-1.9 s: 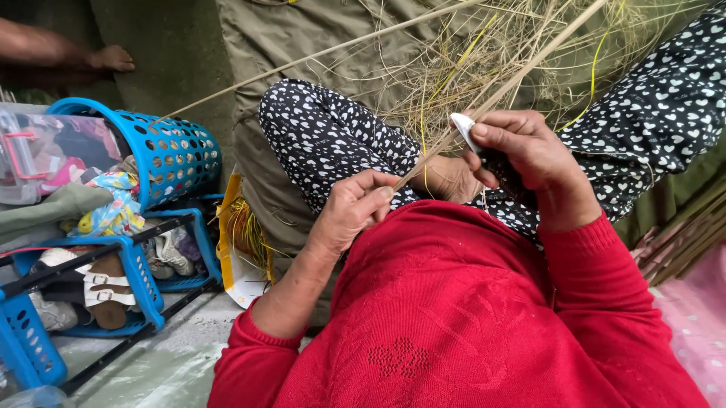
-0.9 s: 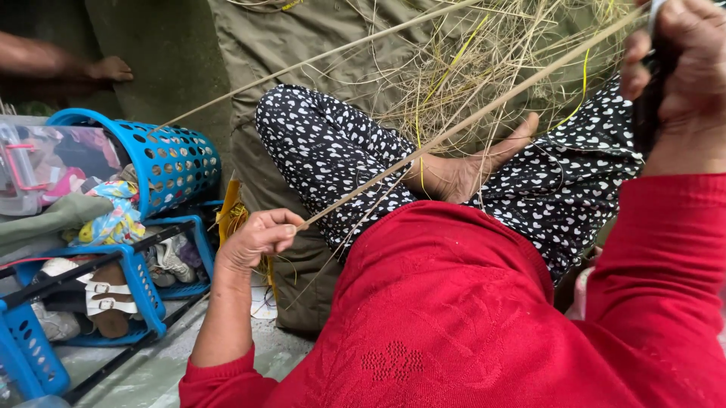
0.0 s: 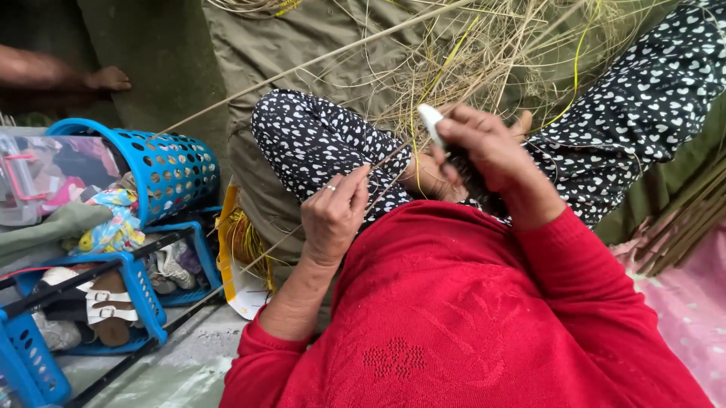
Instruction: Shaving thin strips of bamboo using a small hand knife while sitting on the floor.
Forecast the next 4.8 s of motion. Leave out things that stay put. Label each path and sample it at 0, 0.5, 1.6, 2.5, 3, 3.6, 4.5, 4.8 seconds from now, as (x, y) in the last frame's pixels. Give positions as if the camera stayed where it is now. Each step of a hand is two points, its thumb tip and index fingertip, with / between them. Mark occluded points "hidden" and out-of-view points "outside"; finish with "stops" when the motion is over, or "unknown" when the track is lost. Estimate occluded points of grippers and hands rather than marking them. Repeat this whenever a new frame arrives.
small knife with dark handle: (457, 156) (537, 112) (645, 84) (483, 150) (549, 108) (643, 91) (550, 150) (550, 151)
long thin bamboo strip: (380, 162) (380, 160) hidden (402, 144) (389, 146) (386, 149) (401, 159) (383, 172)
left hand: (361, 178)/(368, 167) (313, 194)/(320, 186) (238, 191)/(245, 187) (375, 161)/(384, 155) (318, 188)/(323, 175) (282, 194)/(289, 185) (541, 100)/(556, 90) (543, 103)/(580, 84)
right hand: (447, 123)/(433, 117) (524, 64)/(517, 68) (668, 17)/(660, 15) (472, 112)/(466, 116) (549, 61)/(532, 51) (669, 27)/(663, 26) (565, 116)/(612, 60) (566, 115)/(633, 56)

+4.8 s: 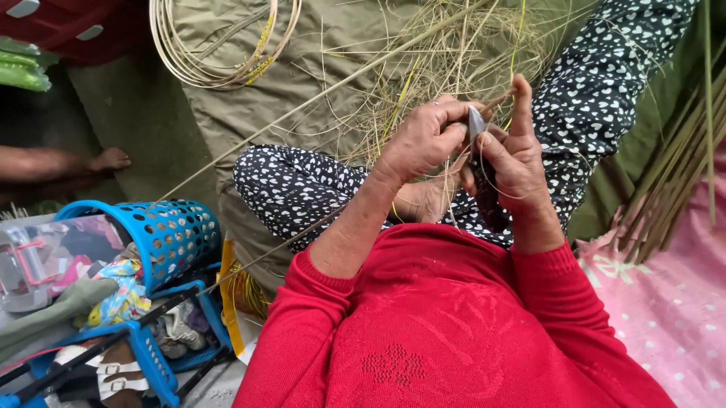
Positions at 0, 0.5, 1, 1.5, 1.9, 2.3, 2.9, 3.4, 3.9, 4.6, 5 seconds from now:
long thin bamboo strip: (340, 209) (362, 198) (353, 198) (344, 202) (349, 201) (453, 159) (448, 164) (451, 162) (456, 152) (465, 125) (465, 129)
left hand: (463, 130)/(486, 110) (484, 129)/(487, 115) (477, 124)/(474, 126) (477, 131)/(481, 119) (464, 116)/(473, 101) (457, 131)/(475, 103) (460, 140)/(476, 131) (464, 137)/(468, 125) (462, 123)/(462, 131) (454, 147)/(463, 119) (461, 154)/(462, 126)
right hand: (485, 136)/(524, 82) (502, 135)/(528, 92) (497, 131)/(504, 101) (497, 134)/(495, 112) (496, 130)/(493, 103) (476, 147)/(501, 83) (472, 146)/(486, 94) (477, 144)/(482, 105) (493, 128)/(490, 104) (476, 151)/(470, 112) (476, 150)/(468, 120)

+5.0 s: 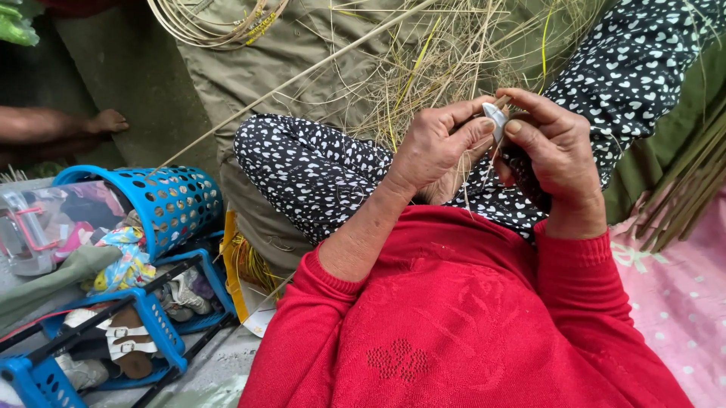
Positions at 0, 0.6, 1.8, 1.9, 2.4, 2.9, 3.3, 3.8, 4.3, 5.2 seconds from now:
small knife with dark handle: (516, 156) (525, 151) (504, 156) (501, 159) (503, 152) (508, 146) (499, 154) (506, 152) (506, 150) (500, 154)
long thin bamboo strip: (497, 103) (355, 207) (500, 91) (499, 94) (501, 92) (395, 181) (498, 91) (499, 91) (397, 180) (493, 93)
left hand: (490, 132)/(493, 99) (494, 129)/(494, 104) (486, 115)/(494, 96) (483, 116)/(496, 99) (490, 116)/(495, 99) (496, 108)/(501, 108) (477, 113)/(494, 88) (484, 114)/(488, 94) (489, 115)/(490, 95) (478, 120)/(490, 100)
right hand: (508, 129)/(502, 92) (518, 125)/(507, 100) (501, 123)/(506, 78) (498, 125)/(504, 76) (501, 118)/(503, 80) (511, 110)/(509, 83) (496, 119)/(501, 73) (501, 116)/(501, 78) (504, 111)/(499, 82) (493, 121)/(493, 81)

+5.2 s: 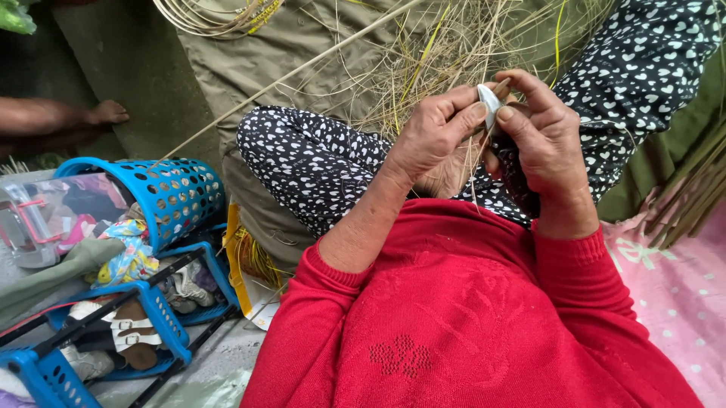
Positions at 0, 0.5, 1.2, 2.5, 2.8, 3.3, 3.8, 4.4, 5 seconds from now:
small knife with dark handle: (506, 150) (512, 147) (522, 135) (525, 145) (475, 157) (448, 159) (454, 158) (483, 133) (434, 179)
long thin bamboo strip: (500, 86) (481, 117) (477, 116) (254, 1) (442, 45) (465, 59) (463, 85) (460, 90) (513, 74)
left hand: (484, 114)/(497, 93) (488, 113)/(491, 93) (459, 114)/(468, 87) (270, 52)/(258, 25) (386, 137)/(397, 140) (387, 164)/(396, 154) (328, 196)/(333, 194) (338, 194)/(342, 198) (399, 152)/(409, 157)
right hand: (499, 115)/(500, 74) (506, 113)/(497, 85) (522, 94)/(511, 70) (524, 103)/(508, 89) (469, 120)/(459, 95) (432, 129)/(421, 115) (447, 122)/(435, 97) (479, 95)/(473, 79) (420, 152)/(408, 135)

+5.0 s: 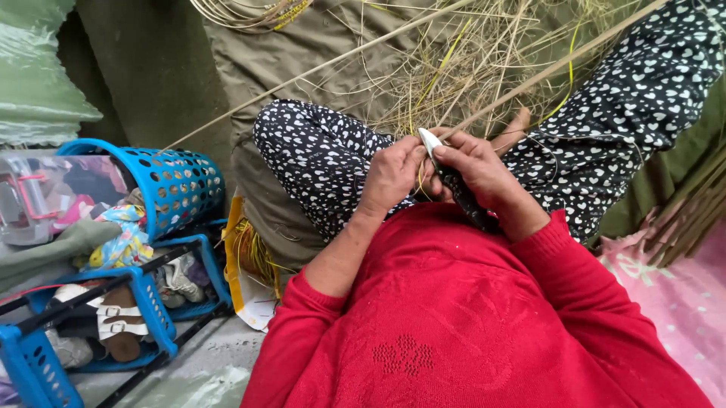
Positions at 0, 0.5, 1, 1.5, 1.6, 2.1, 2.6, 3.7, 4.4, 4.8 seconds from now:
small knife with dark handle: (451, 178) (446, 179) (484, 151) (535, 105) (559, 96) (432, 190) (451, 168) (499, 125) (444, 178) (482, 145)
long thin bamboo strip: (539, 77) (502, 83) (478, 104) (449, 120) (452, 124) (453, 120) (436, 126) (429, 134) (450, 119) (417, 154)
left hand: (420, 148)/(429, 154) (406, 155)/(412, 161) (375, 188)/(386, 192) (320, 221)/(329, 222) (312, 224)/(321, 225) (367, 188)/(371, 188) (350, 205)/(352, 205) (316, 230)/(318, 225) (404, 167)/(412, 166) (376, 193)/(382, 197)
right hand: (440, 150)/(428, 132) (435, 152)/(422, 140) (475, 119)/(469, 119) (536, 63)/(519, 51) (557, 52)/(544, 35) (420, 162)/(411, 153) (433, 139)/(429, 142) (487, 88)/(484, 94) (430, 155)/(419, 156) (471, 114)/(470, 122)

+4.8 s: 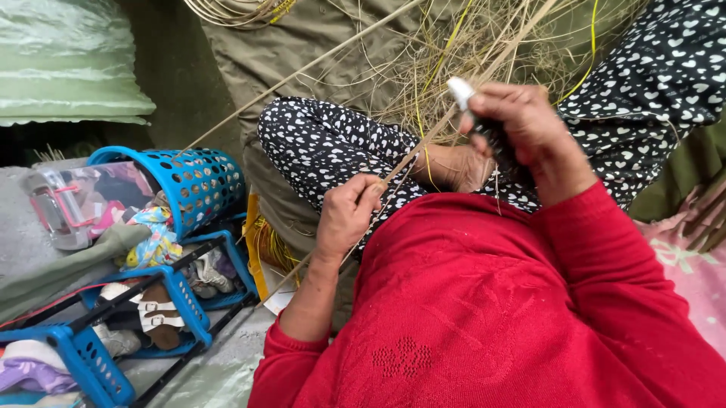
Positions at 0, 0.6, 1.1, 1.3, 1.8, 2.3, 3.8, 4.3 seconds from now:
small knife with dark handle: (490, 130) (478, 140) (493, 135) (516, 114) (604, 72) (495, 131) (543, 143) (545, 143)
long thin bamboo strip: (420, 145) (419, 147) (419, 150) (413, 153) (402, 149) (401, 137) (362, 181) (371, 178)
left hand: (380, 188)/(386, 192) (382, 187)/(389, 189) (383, 181)/(385, 183) (366, 194)/(368, 191) (318, 204)/(326, 201) (379, 149)/(384, 144) (522, 111)/(555, 83) (539, 112)/(556, 87)
right hand: (476, 98)/(476, 107) (471, 109)/(472, 122) (476, 101)/(472, 107) (498, 78)/(489, 77) (606, 6)/(596, 4) (492, 85)/(491, 89) (544, 115)/(569, 48) (548, 112)/(563, 57)

